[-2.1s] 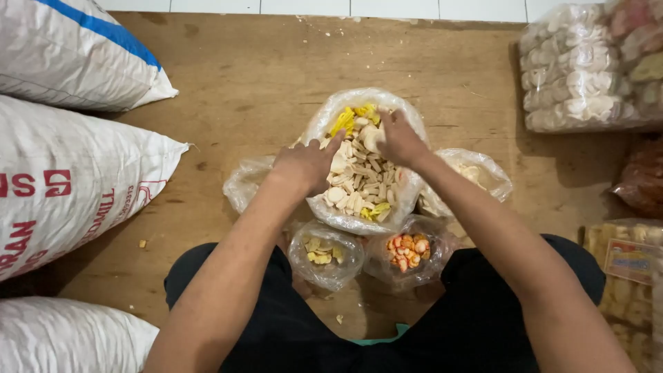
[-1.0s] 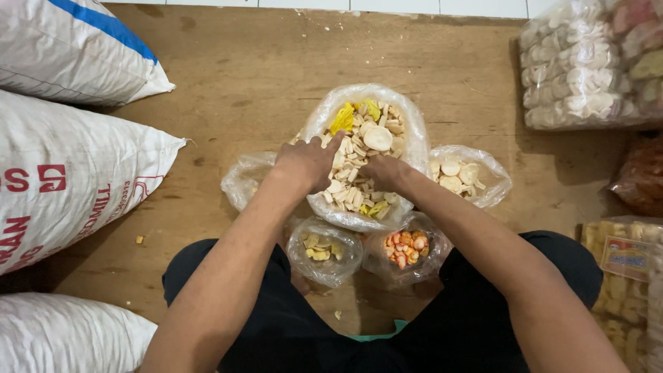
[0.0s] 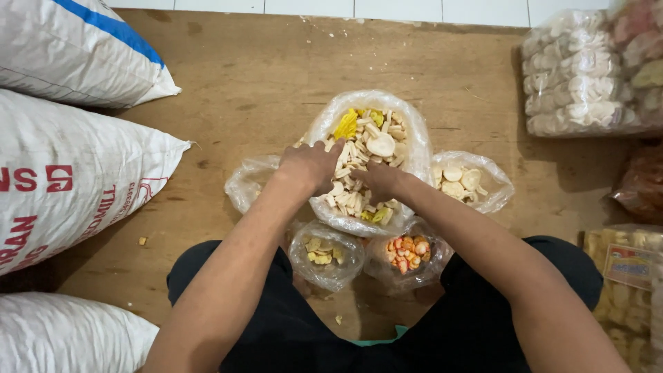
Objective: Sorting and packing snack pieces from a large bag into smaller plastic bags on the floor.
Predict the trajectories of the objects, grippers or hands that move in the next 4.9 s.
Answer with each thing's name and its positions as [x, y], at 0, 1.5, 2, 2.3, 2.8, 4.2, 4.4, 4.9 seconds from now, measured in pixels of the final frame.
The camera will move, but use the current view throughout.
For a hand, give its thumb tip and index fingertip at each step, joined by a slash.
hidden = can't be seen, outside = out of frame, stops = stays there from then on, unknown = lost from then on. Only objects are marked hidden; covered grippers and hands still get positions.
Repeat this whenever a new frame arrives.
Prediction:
right hand: [372, 206]/[351, 177] [381, 154]/[365, 142] [361, 196]/[353, 177] [364, 202]/[355, 184] [383, 142]/[368, 125] [359, 175]/[352, 156] [349, 220]/[329, 175] [368, 167]/[361, 165]

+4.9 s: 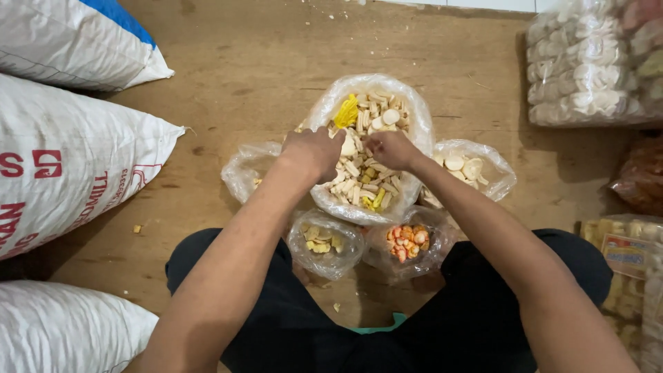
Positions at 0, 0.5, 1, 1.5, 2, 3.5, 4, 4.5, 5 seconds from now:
right hand: [370, 154]/[363, 153] [374, 170]/[365, 166] [336, 219]/[339, 206] [367, 182]/[370, 175] [351, 179]/[360, 174] [378, 161]/[381, 156] [376, 167]/[381, 165] [374, 164]/[376, 166] [380, 164]/[383, 160]

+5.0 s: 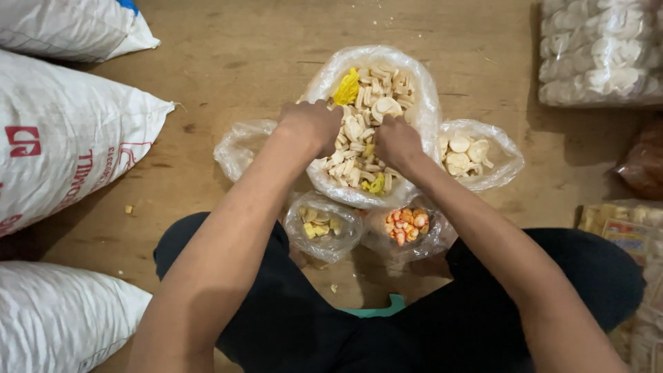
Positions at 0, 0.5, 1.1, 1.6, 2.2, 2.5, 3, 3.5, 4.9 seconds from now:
left hand: [324, 149]/[336, 117] [332, 142]/[339, 113] [326, 143]/[334, 112] [325, 153]/[333, 116] [336, 140]/[348, 125] [337, 139]/[346, 128] [339, 137]/[348, 126] [335, 139]/[342, 127] [354, 156]/[360, 134]
right hand: [382, 146]/[385, 142] [347, 190]/[347, 176] [329, 142]/[342, 133] [346, 198]/[341, 189] [372, 148]/[376, 148] [372, 145]/[377, 144] [377, 145]/[381, 142] [376, 148]/[378, 146] [381, 136]/[385, 130]

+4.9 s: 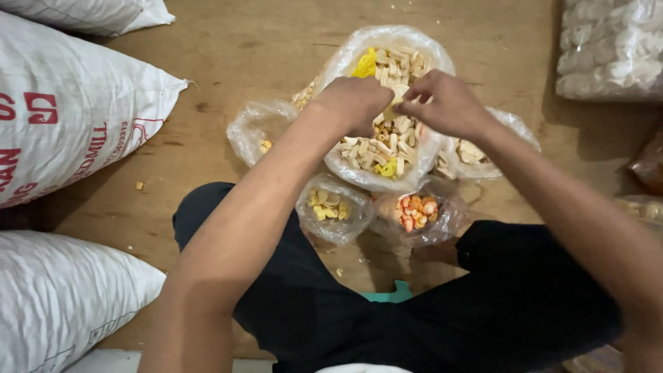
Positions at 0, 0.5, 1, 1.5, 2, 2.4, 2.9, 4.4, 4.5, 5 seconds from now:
pale yellow chip: [399, 94] [358, 169] hidden hidden hidden hidden hidden hidden hidden hidden
left hand: [370, 133]/[376, 111] [344, 185]/[343, 170] [330, 148]/[337, 139] [332, 137]/[337, 131] [341, 147]/[340, 134] [335, 138]/[336, 130] [345, 129]/[346, 126] [343, 128]/[349, 121] [341, 128]/[347, 123] [357, 119]/[358, 106]
right hand: [398, 112]/[402, 107] [414, 115]/[413, 111] [392, 132]/[376, 113] [391, 137]/[376, 134] [368, 176]/[346, 161] [393, 156]/[389, 153] [382, 148]/[357, 143] [369, 112]/[373, 117] [366, 115]/[370, 117] [396, 101]/[392, 98]

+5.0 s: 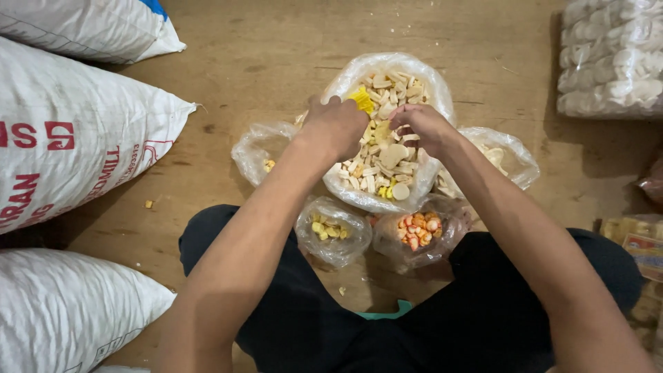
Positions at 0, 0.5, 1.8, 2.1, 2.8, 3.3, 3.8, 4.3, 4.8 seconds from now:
pale yellow oval chip: hidden hidden [354, 126] [363, 149] [337, 225] hidden hidden hidden hidden
pale yellow chip: hidden hidden hidden hidden hidden hidden [365, 138] [321, 217] hidden
left hand: [353, 144]/[355, 131] [376, 135]/[371, 137] [332, 151]/[337, 153] [341, 141]/[349, 140] [332, 213]/[330, 199] [325, 179]/[331, 164] [363, 158]/[363, 119] [331, 236]/[332, 198] [337, 187]/[336, 164]
right hand: [392, 125]/[389, 121] [392, 135]/[379, 119] [370, 141]/[372, 142] [376, 151]/[377, 144] [376, 145]/[372, 135] [374, 145]/[378, 141] [370, 129]/[365, 133] [392, 137]/[386, 130] [370, 127]/[376, 125]

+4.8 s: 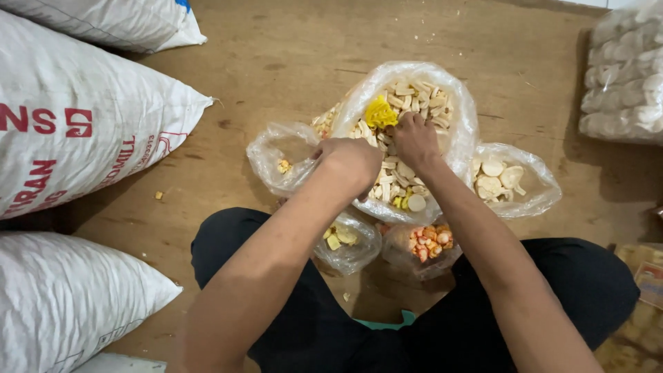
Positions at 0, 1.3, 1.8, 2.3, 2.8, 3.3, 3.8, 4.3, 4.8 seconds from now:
bright yellow lattice cracker: [380, 113] [380, 113] [380, 113] [380, 113] [380, 113] [380, 113] [393, 144] [397, 187] [397, 187]
left hand: [358, 196]/[358, 172] [355, 212]/[367, 200] [357, 179]/[359, 184] [388, 139]/[396, 129] [424, 170]/[416, 165] [373, 199]/[366, 191] [347, 169]/[357, 171] [350, 161]/[356, 157] [351, 162]/[357, 156]
right hand: [392, 135]/[398, 133] [395, 154]/[394, 142] [385, 141]/[391, 146] [402, 127]/[403, 134] [443, 165]/[431, 160] [392, 157]/[391, 128] [396, 148]/[400, 135] [374, 147]/[366, 130] [375, 139]/[374, 133]

